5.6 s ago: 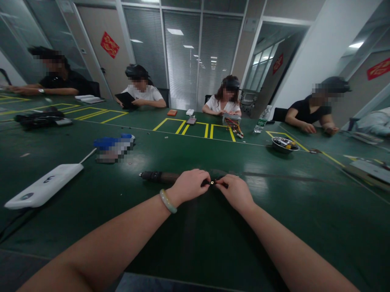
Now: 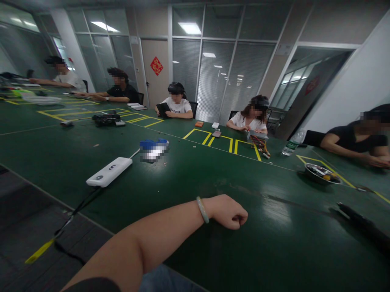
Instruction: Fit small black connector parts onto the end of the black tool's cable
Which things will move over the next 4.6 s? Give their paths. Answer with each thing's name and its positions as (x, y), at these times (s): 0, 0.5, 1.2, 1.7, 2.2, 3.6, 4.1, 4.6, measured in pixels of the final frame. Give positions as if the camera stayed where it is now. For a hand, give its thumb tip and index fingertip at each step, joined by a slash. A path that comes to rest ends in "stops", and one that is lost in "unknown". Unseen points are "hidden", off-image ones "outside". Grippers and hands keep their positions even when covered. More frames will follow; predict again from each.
black electric screwdriver with cable: (375, 233) (276, 204) (212, 185) (211, 184) (207, 183) stops
left hand: (238, 225)/(240, 225) (241, 226)/(242, 225) (241, 192)/(242, 180) (238, 199)/(242, 188) (234, 199)/(237, 189) (239, 199)/(240, 196) stops

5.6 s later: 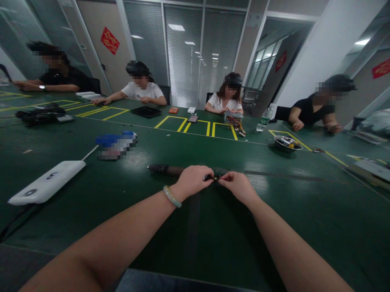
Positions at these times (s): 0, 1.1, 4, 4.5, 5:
black electric screwdriver with cable: (179, 172) (178, 172) (355, 207) stops
left hand: (213, 181)/(213, 177) (212, 180)/(213, 175) (212, 201)/(213, 204) stops

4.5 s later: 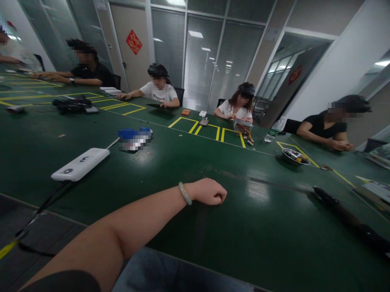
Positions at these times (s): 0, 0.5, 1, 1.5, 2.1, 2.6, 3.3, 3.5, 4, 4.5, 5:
black electric screwdriver with cable: (353, 221) (353, 221) (352, 218) (323, 205) (207, 167) (200, 167) (188, 167) (188, 167) (194, 168) (192, 168) (190, 168)
left hand: (220, 200)/(220, 204) (220, 200)/(220, 204) (221, 199)/(220, 203) (224, 200)/(222, 203) (215, 176)/(220, 177) (220, 182)/(226, 170) (206, 182)/(212, 173) (210, 185)/(215, 176) (218, 183)/(216, 180) stops

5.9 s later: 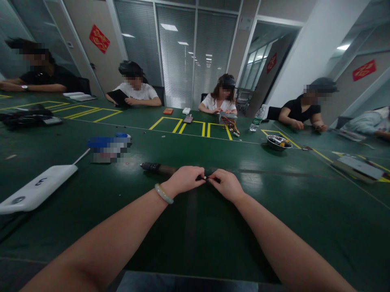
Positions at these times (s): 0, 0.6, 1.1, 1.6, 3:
black electric screwdriver with cable: (172, 171) (174, 170) (174, 171) (173, 171) (184, 172)
left hand: (205, 182)/(203, 179) (204, 182)/(203, 180) (204, 182)/(203, 178) (204, 182)/(202, 177) (211, 201)/(199, 199)
right hand: (210, 180)/(211, 181) (210, 180)/(210, 182) (210, 180)/(209, 180) (207, 179)/(206, 179) (225, 175)/(222, 173)

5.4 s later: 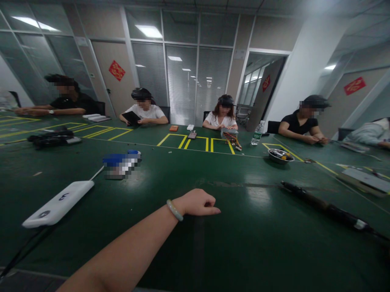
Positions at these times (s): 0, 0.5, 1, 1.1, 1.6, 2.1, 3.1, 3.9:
black electric screwdriver with cable: (321, 204) (292, 196) (278, 193) (276, 192) (188, 187) (186, 186) (181, 186) (182, 187)
left hand: (219, 213)/(208, 212) (220, 213)/(208, 211) (222, 214)/(210, 212) (223, 214)/(212, 212) (213, 202)/(222, 178) (215, 196)/(216, 183) (211, 195)/(211, 191) (212, 195)/(212, 192)

